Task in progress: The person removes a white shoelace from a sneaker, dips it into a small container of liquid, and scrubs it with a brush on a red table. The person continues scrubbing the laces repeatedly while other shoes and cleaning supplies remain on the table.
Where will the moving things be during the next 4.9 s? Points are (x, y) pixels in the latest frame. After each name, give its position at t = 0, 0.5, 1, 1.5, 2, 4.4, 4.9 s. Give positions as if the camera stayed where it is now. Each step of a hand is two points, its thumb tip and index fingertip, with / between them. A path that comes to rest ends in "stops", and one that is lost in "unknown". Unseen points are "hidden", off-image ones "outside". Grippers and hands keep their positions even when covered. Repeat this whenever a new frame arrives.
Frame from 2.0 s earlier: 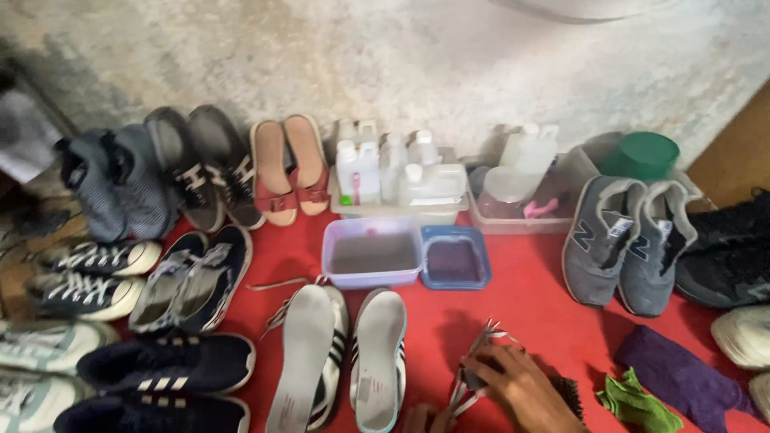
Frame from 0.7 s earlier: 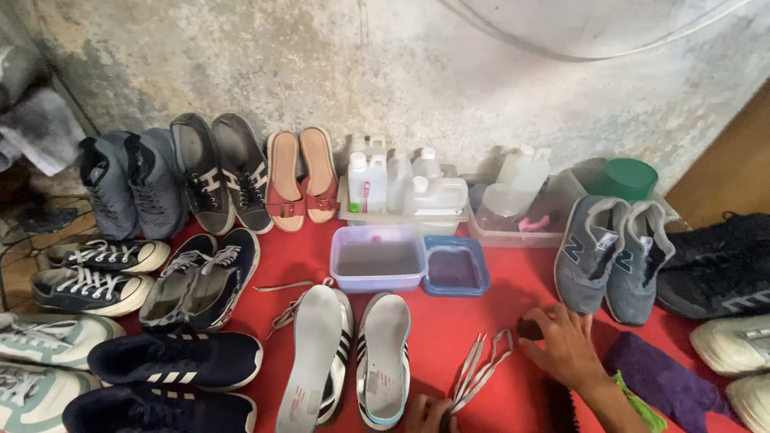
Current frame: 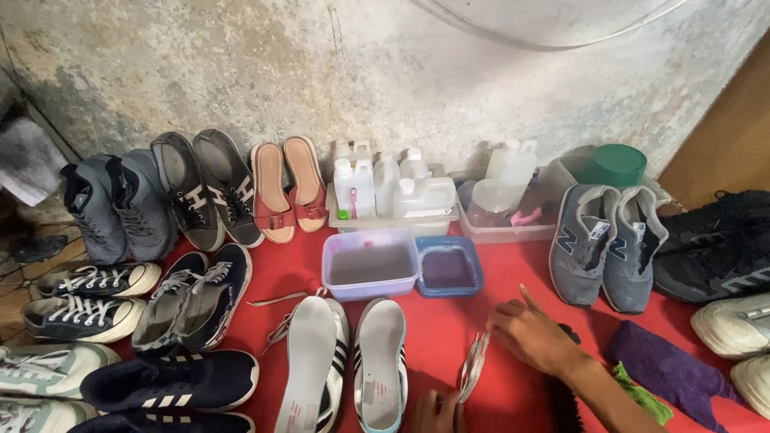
white shoelace bundle: (474, 364) (471, 359) (473, 357) (462, 390) (462, 383) hidden (475, 365)
dark oblong scrub brush: (568, 334) (568, 334) (533, 335) (468, 346) (468, 336) (511, 361) (511, 361)
brown wooden brush with black bristles: (563, 407) (563, 407) (563, 407) (563, 407) (563, 407) (494, 262) (491, 270)
left hand: (459, 407)/(458, 396) (463, 394)/(462, 389) (460, 397)/(461, 397) (464, 397)/(452, 391) (460, 396)/(443, 407) unknown
right hand: (489, 331)/(492, 334) (503, 339)/(529, 300) (524, 366)/(538, 313) (466, 389)/(459, 351) (468, 372)/(459, 348) (490, 276)/(506, 236) (502, 406)/(529, 331)

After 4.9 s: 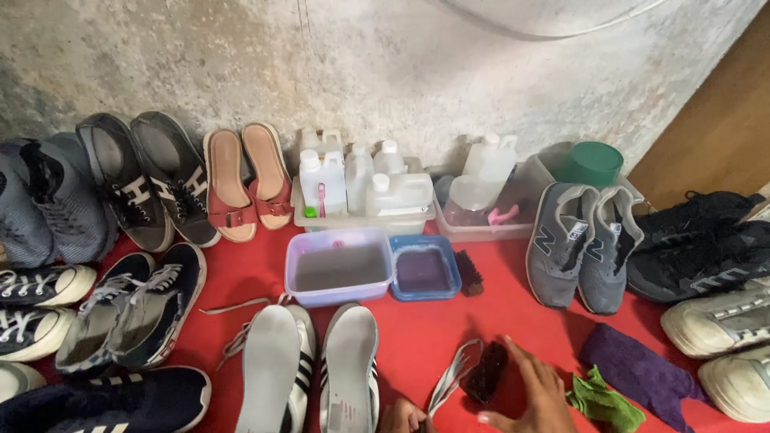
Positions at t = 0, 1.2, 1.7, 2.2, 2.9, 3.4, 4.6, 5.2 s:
white shoelace bundle: (451, 378) (435, 408) (438, 395) (445, 387) (448, 385) (427, 414) (440, 389) (453, 387)
dark oblong scrub brush: (486, 372) (450, 378) (466, 356) (476, 342) (487, 347) (451, 384) (469, 376) (503, 351)
left hand: (421, 423)/(414, 431) (425, 423)/(429, 418) (425, 411)/(418, 426) (425, 423)/(416, 429) (427, 424)/(415, 431) (430, 424)/(415, 432) (428, 426)/(429, 424) (425, 426)/(433, 418)
right hand: (478, 419)/(507, 339) (436, 403)/(435, 373) (452, 385)/(443, 362) (452, 370)/(448, 352) (456, 363)/(458, 351) (440, 399)/(436, 385) (444, 399)/(442, 386) (472, 367)/(471, 355)

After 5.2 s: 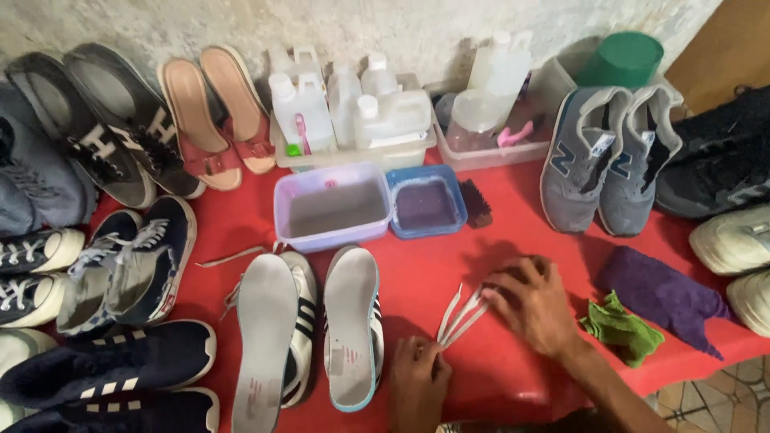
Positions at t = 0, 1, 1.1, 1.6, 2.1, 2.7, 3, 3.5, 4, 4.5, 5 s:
dark oblong scrub brush: (513, 279) (472, 315) (506, 291) (509, 285) (466, 315) (523, 260) (484, 291) (511, 278) (509, 281) (472, 321) (481, 316)
right hand: (479, 297)/(478, 286) (450, 338)/(447, 327) (476, 307)/(474, 297) (476, 301)/(476, 293) (450, 333)/(441, 326) (484, 273)/(485, 264) (461, 312)/(455, 302) (478, 294)/(473, 286) (478, 303)/(477, 294) (459, 339)/(451, 329) (456, 342)/(453, 328)

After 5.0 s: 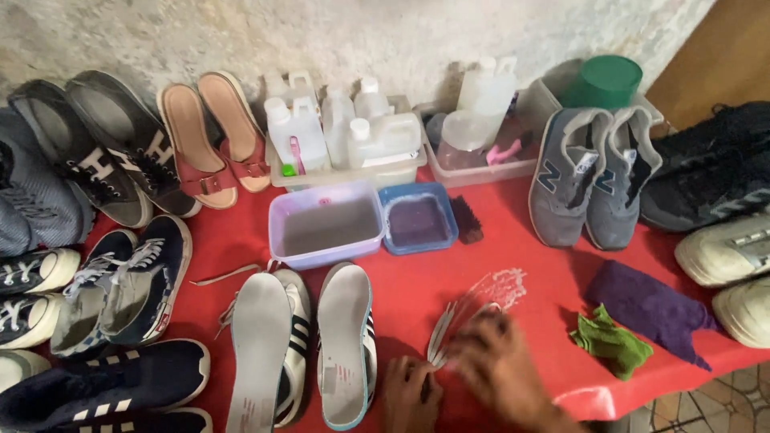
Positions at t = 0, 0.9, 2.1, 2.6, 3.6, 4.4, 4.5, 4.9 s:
white shoelace bundle: (440, 333) (447, 337) (439, 349) (443, 346) (488, 313) (487, 315) (440, 363) (487, 313)
dark oblong scrub brush: (474, 333) (488, 302) (451, 305) (459, 291) (439, 327) (448, 345) (468, 324) (444, 345)
left hand: (429, 375)/(431, 369) (426, 378)/(432, 373) (424, 372)/(414, 388) (425, 378)/(414, 392) (425, 385)/(410, 398) stops
right hand: (450, 359)/(447, 346) (462, 323)/(454, 308) (431, 336)/(429, 332) (431, 322)/(432, 315) (419, 353)/(419, 346) (429, 365)/(429, 356) (439, 353)/(437, 341) (420, 365)/(420, 358)

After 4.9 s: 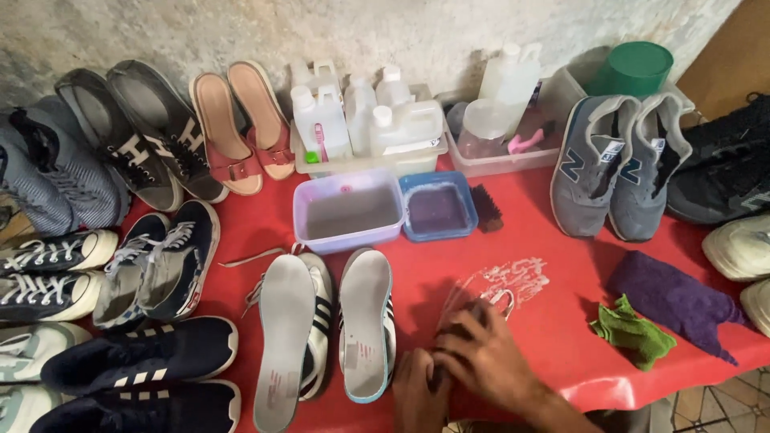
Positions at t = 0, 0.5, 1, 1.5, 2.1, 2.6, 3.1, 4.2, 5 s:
white shoelace bundle: (503, 301) (503, 302) (507, 307) (508, 304) (455, 352) (506, 307) (482, 328) (460, 334) (475, 333)
dark oblong scrub brush: (461, 330) (467, 328) (465, 336) (466, 327) (489, 317) (475, 333) (559, 296) (487, 327) (536, 300)
left hand: (441, 364)/(427, 382) (439, 365)/(428, 382) (442, 362)/(429, 382) (445, 363)/(431, 382) (444, 363)/(431, 381) (440, 365)/(429, 379) (439, 366)/(440, 368) (443, 361)/(446, 357) (444, 361)/(449, 358)
right hand: (437, 348)/(437, 341) (439, 352)/(441, 344) (437, 353)/(443, 347) (443, 348)/(444, 344) (451, 340)/(449, 329) (448, 354)/(448, 346) (534, 296)/(535, 284) (460, 347)/(458, 339) (505, 310)/(506, 300)

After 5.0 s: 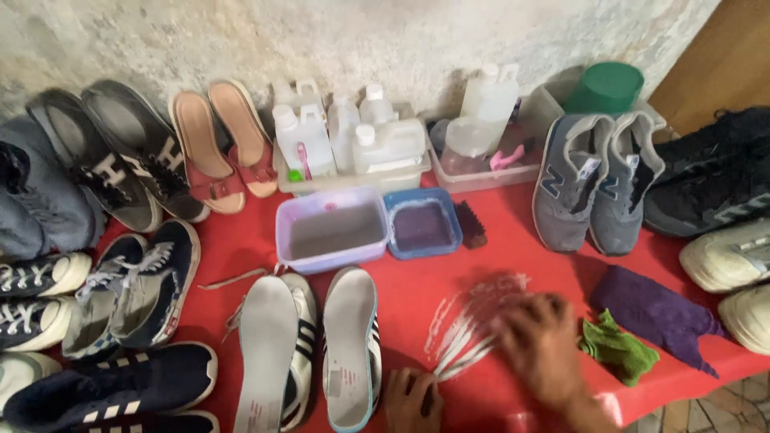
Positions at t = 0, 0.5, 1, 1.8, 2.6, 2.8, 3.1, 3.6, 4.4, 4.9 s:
white shoelace bundle: (462, 352) (471, 349) (461, 352) (444, 369) (432, 382) (447, 366) (448, 366) (508, 336) (508, 331) (448, 360)
dark oblong scrub brush: (522, 319) (548, 311) (502, 307) (462, 326) (455, 334) (472, 318) (468, 316) (454, 337) (452, 320) (474, 303)
left hand: (431, 381)/(436, 379) (429, 381)/(436, 379) (430, 385)/(436, 380) (433, 382)/(419, 400) (425, 380)/(415, 404) (431, 382)/(420, 400) (432, 380)/(418, 403) (421, 383)/(416, 403) (430, 373)/(422, 393) (428, 378)/(420, 403)
right hand: (491, 328)/(493, 318) (512, 318)/(518, 311) (472, 326)/(470, 313) (433, 360)/(433, 350) (435, 356)/(435, 356) (440, 347)/(438, 341) (437, 347)/(433, 341) (431, 368)/(430, 361) (433, 347)/(434, 345) (444, 333)/(441, 330)

